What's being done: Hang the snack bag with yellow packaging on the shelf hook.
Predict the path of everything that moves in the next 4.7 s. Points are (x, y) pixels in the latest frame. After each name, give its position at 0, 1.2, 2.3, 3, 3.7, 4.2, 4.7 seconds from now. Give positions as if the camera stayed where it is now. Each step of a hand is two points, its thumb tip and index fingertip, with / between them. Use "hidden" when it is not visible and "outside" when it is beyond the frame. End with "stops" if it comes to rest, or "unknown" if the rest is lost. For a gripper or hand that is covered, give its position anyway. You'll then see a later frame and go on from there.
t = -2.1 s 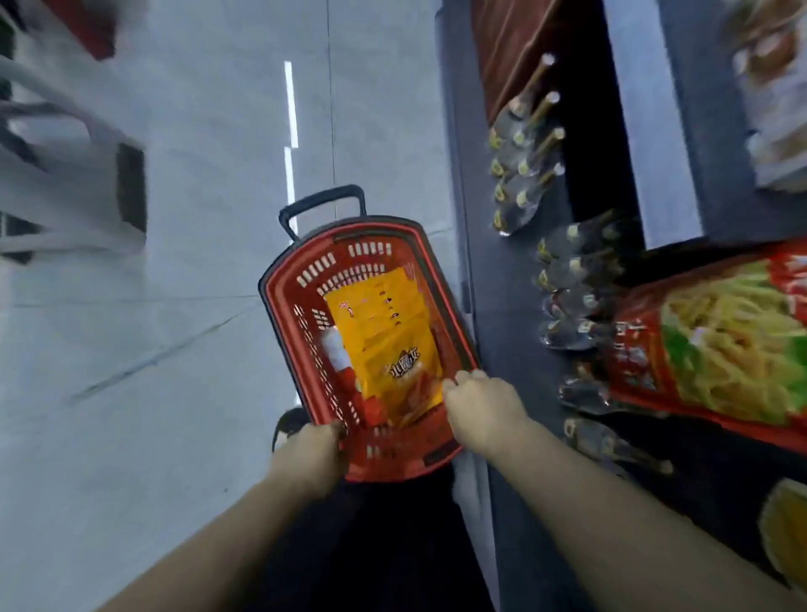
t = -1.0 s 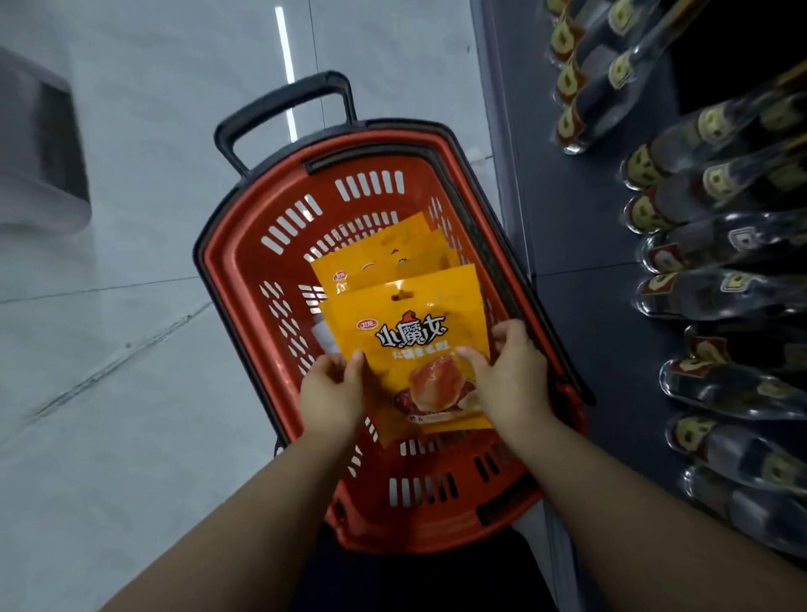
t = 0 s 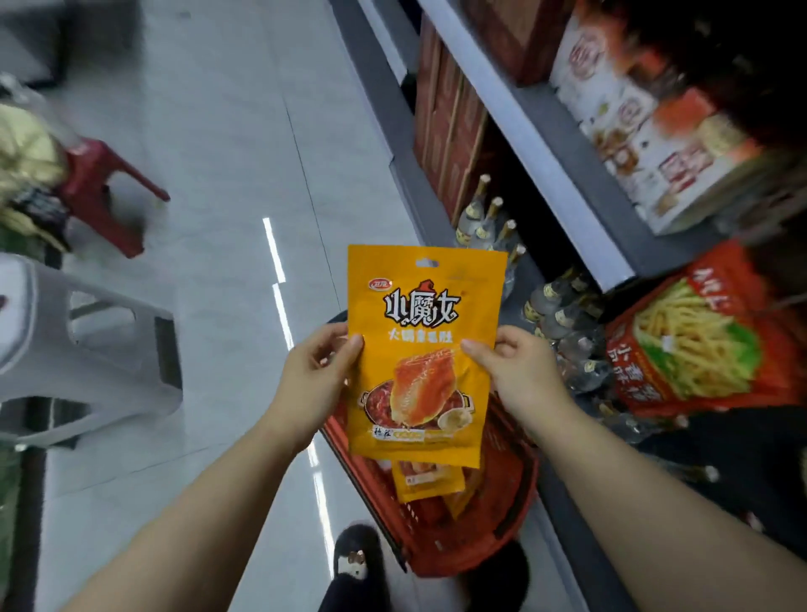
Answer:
yellow snack bag: (426, 477) (426, 477) (426, 477) (426, 477) (426, 477) (426, 477) (420, 437)

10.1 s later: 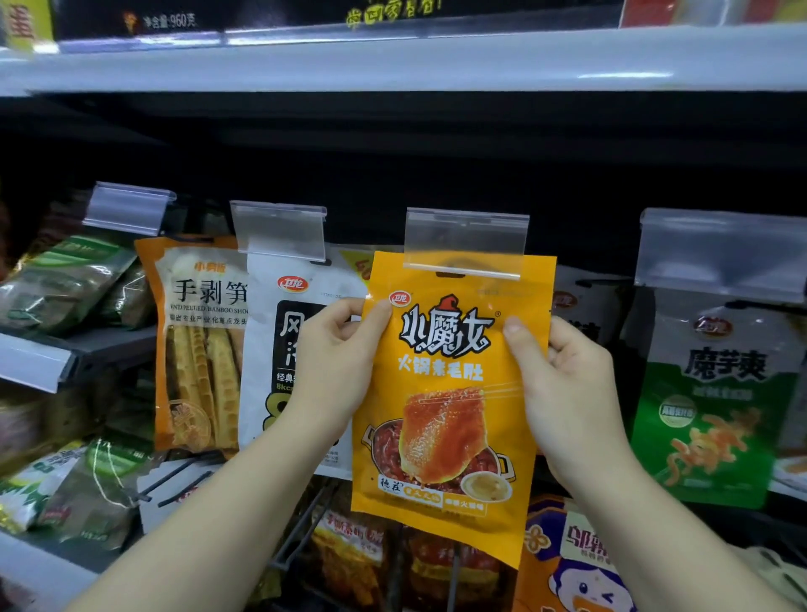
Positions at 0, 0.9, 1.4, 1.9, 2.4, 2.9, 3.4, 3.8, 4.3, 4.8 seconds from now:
yellow snack bag: (450, 404) (462, 377) (446, 382) hidden hidden hidden hidden hidden hidden (422, 402)
yellow snack bag: hidden hidden hidden outside outside outside outside outside outside (189, 451)
left hand: (385, 300)/(395, 316) (408, 295)/(404, 319) (393, 336)/(387, 318) outside outside outside outside outside outside (61, 413)/(62, 430)
right hand: (513, 314)/(496, 336) (515, 310)/(512, 341) (500, 340)/(539, 313) outside outside outside outside outside outside (235, 414)/(262, 462)

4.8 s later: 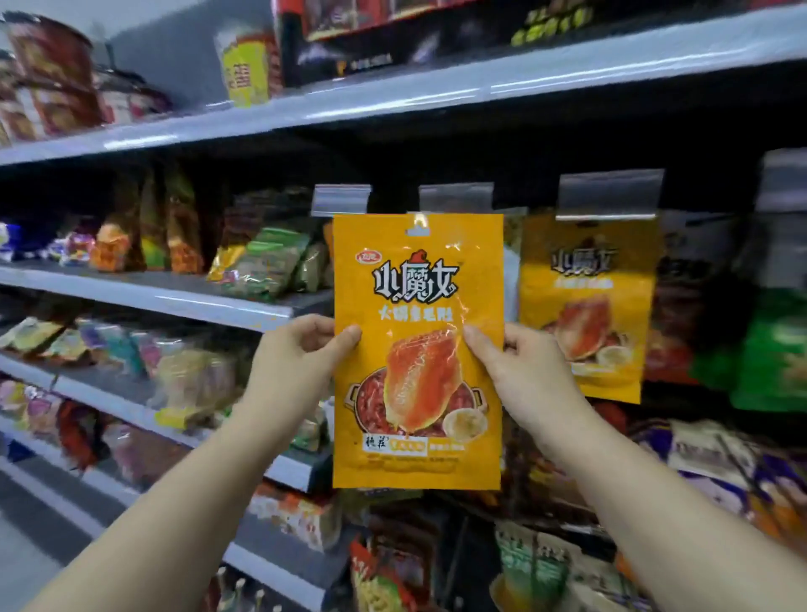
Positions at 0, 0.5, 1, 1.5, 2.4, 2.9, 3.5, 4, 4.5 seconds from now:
yellow snack bag: (419, 352) (592, 334) (591, 319) (590, 299) (583, 311) (579, 299) hidden hidden hidden
left hand: (357, 325)/(354, 337) (527, 306)/(522, 316) (517, 304)/(514, 309) (528, 280)/(526, 289) (521, 267)/(519, 299) (511, 293)/(505, 303) outside outside outside
right hand: (461, 320)/(466, 358) (639, 316)/(625, 343) (644, 313)/(624, 334) (631, 285)/(621, 309) (621, 276)/(621, 322) (620, 306)/(648, 290) outside outside outside

